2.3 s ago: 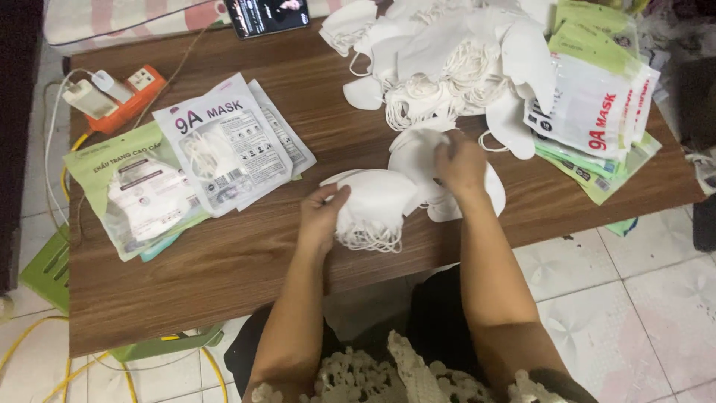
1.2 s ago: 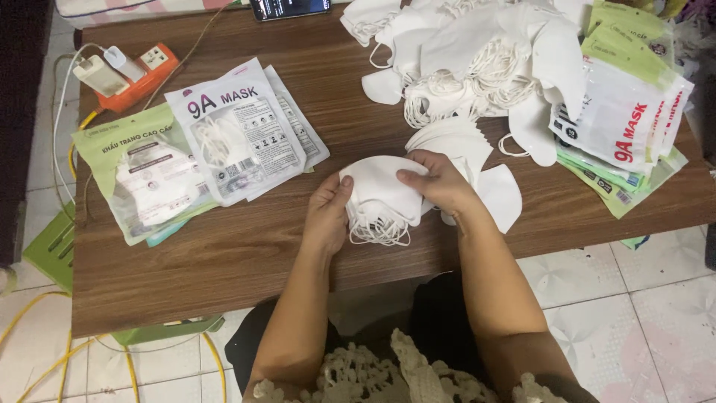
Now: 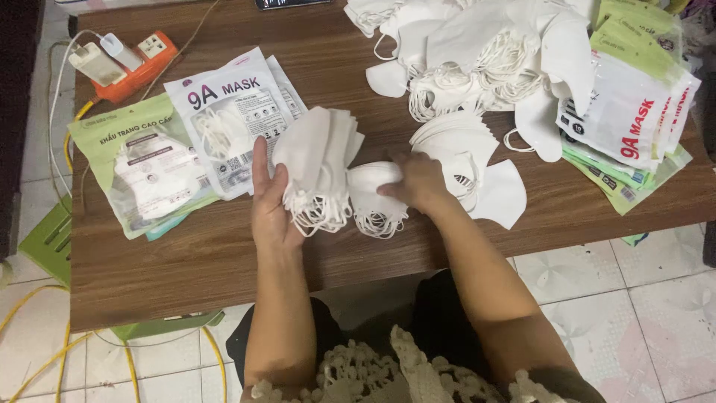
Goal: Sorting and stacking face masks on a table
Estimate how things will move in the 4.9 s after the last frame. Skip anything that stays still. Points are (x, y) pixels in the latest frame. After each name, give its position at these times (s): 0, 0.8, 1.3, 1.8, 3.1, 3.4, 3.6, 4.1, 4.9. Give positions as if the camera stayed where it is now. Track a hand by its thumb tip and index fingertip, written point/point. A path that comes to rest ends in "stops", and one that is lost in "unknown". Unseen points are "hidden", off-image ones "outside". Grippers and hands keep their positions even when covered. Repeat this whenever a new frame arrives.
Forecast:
stack of white face masks: (317, 166) (368, 192) (370, 192) (370, 193) (376, 197) (376, 198) (377, 198) (378, 198) (365, 201)
small stack of white face masks: (376, 197) (439, 164) (438, 162) (438, 158) (441, 164) (441, 164) (441, 164) (441, 164) hidden
white face mask: hidden hidden hidden hidden hidden hidden hidden (448, 151) (407, 196)
left hand: (281, 167)/(259, 142) (350, 191)/(350, 172) (354, 193)/(355, 174) (355, 193)/(356, 177) (355, 183)/(358, 179) (356, 183)/(358, 178) (355, 184)/(358, 178) (357, 184)/(359, 178) (334, 163)/(359, 177)
right hand: (382, 191)/(392, 156) (447, 157)/(459, 125) (448, 155)/(453, 138) (454, 143)/(461, 133) (463, 147)/(467, 134) (467, 150)/(470, 139) (467, 153)/(472, 141) (468, 152)/(473, 130) (412, 168)/(411, 157)

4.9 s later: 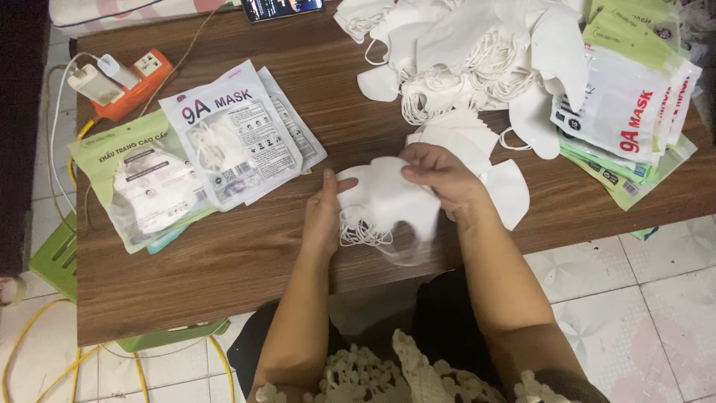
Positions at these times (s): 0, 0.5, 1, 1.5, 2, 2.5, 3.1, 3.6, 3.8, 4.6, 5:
stack of white face masks: (360, 206) (371, 210) (378, 207) (374, 201) (364, 216) (364, 220) (366, 208) (362, 219) (409, 189) (428, 179) hidden
white face mask: (401, 199) (383, 204) (382, 201) (377, 195) hidden hidden hidden hidden hidden hidden hidden
white face mask: hidden hidden (437, 151) (430, 159) (388, 208) (381, 212) (303, 175) (306, 175) (316, 180) (340, 193) (346, 198)
white face mask: hidden hidden hidden hidden hidden hidden hidden hidden hidden (428, 140) (366, 215)
left hand: (327, 170)/(353, 182) (355, 190)/(356, 188) (358, 188)/(360, 187) (351, 185)/(356, 184) (341, 189)/(351, 181) (348, 192)/(357, 187) (251, 179)/(259, 173) (257, 180)/(265, 171) (268, 180)/(277, 174) (317, 183)/(323, 179) (324, 184)/(330, 181)
right hand: (405, 171)/(403, 161) (389, 183)/(388, 177) (437, 159)/(453, 124) (437, 143)/(441, 137) (388, 185)/(388, 178) (378, 191)/(379, 183) (365, 193)/(369, 171) (368, 212)/(366, 184) (417, 186)/(416, 154) (441, 145)/(443, 133) (364, 189)/(366, 183)

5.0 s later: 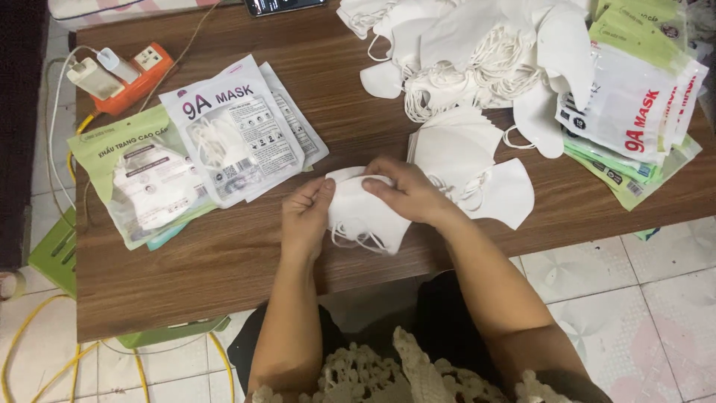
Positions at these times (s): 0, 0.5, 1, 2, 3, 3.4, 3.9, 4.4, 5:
white face mask: (369, 213) (366, 207) (365, 207) (361, 198) stops
right hand: (368, 186)/(369, 181) (366, 176)/(369, 176) (357, 184)/(365, 178) (439, 162)/(447, 134) (451, 148)/(460, 128) (456, 145)/(462, 129) (461, 143)/(464, 138) (460, 147)/(466, 131) (467, 142)/(468, 129)

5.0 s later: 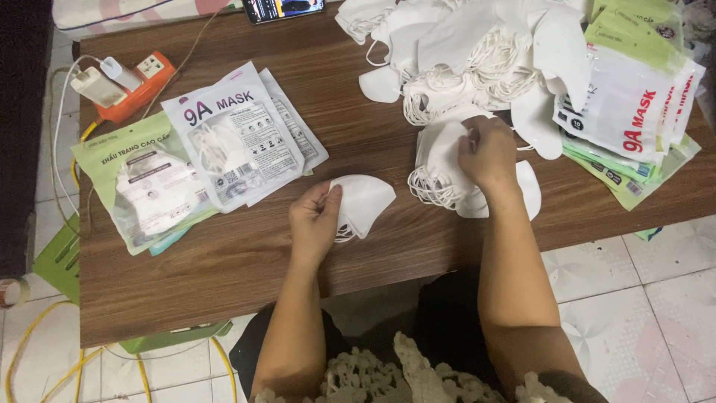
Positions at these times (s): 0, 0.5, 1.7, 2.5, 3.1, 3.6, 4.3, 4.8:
white face mask: (450, 151) (441, 157) (371, 213) (364, 205) (361, 205) hidden hidden hidden
white face mask: hidden hidden hidden hidden (444, 156) (378, 205) (367, 212) (366, 209)
right hand: (465, 142)/(466, 130) (441, 148)/(448, 126) (362, 195)/(371, 191) (454, 156)/(460, 136) (458, 152)/(457, 134) (382, 181)/(377, 178) (358, 196)/(369, 191) (363, 193)/(372, 192)

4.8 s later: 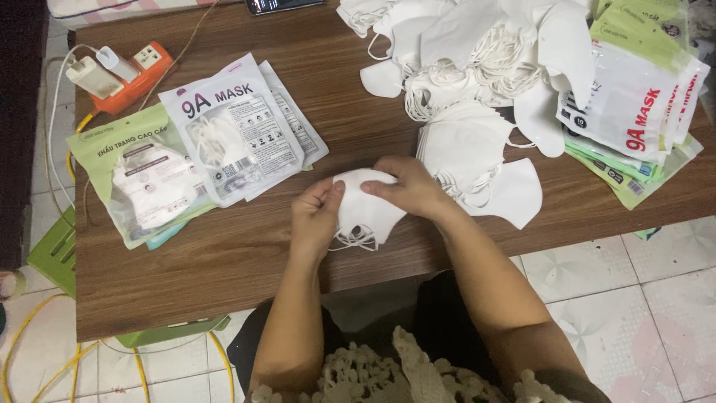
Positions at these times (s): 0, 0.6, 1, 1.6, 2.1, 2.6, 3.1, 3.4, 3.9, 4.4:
white face mask: (367, 205) (357, 197) (357, 198) (355, 199) (349, 196) hidden hidden hidden hidden hidden
white face mask: hidden hidden hidden (449, 152) (451, 146) (373, 205) (368, 211) (367, 210) (360, 201) (362, 201)
left hand: (336, 185)/(341, 181) (325, 181)/(331, 177) (329, 181)/(334, 177) (334, 184)/(338, 179) (331, 184)/(330, 174) (332, 184)/(340, 181) (342, 188)/(348, 183) (350, 189)/(351, 181) (340, 185)/(343, 178) (340, 186)/(344, 180)
right hand: (364, 189)/(373, 188) (452, 154)/(461, 132) (455, 151)/(461, 134) (462, 150)/(462, 125) (466, 131)/(471, 119) (371, 186)/(374, 179) (357, 189)/(369, 184) (356, 189)/(371, 188) (442, 148)/(452, 131) (453, 159)/(465, 129)

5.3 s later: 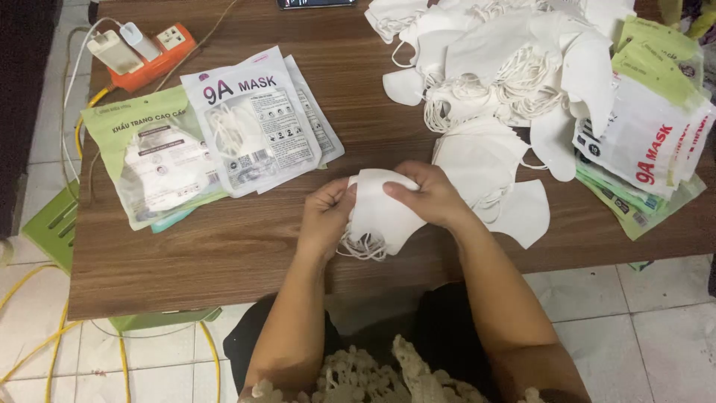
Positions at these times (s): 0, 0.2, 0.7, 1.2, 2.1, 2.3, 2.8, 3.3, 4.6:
white face mask: (387, 208) (384, 210) (377, 207) (373, 200) (372, 201) (371, 200) hidden hidden hidden
white face mask: hidden hidden hidden hidden (457, 163) (458, 157) (390, 209) (382, 210) (378, 206)
left hand: (354, 189)/(361, 182) (352, 188)/(359, 182) (363, 192)/(361, 181) (351, 185)/(349, 175) (354, 188)/(352, 176) (352, 187)/(351, 176) (356, 192)/(360, 180) (369, 195)/(364, 182) (357, 191)/(356, 178)
right hand: (387, 191)/(391, 187) (384, 194)/(393, 195) (378, 195)/(388, 193) (455, 172)/(483, 149) (461, 173)/(476, 152) (463, 166)/(472, 157) (385, 192)/(391, 185) (380, 195)/(390, 192) (461, 171)/(471, 149)

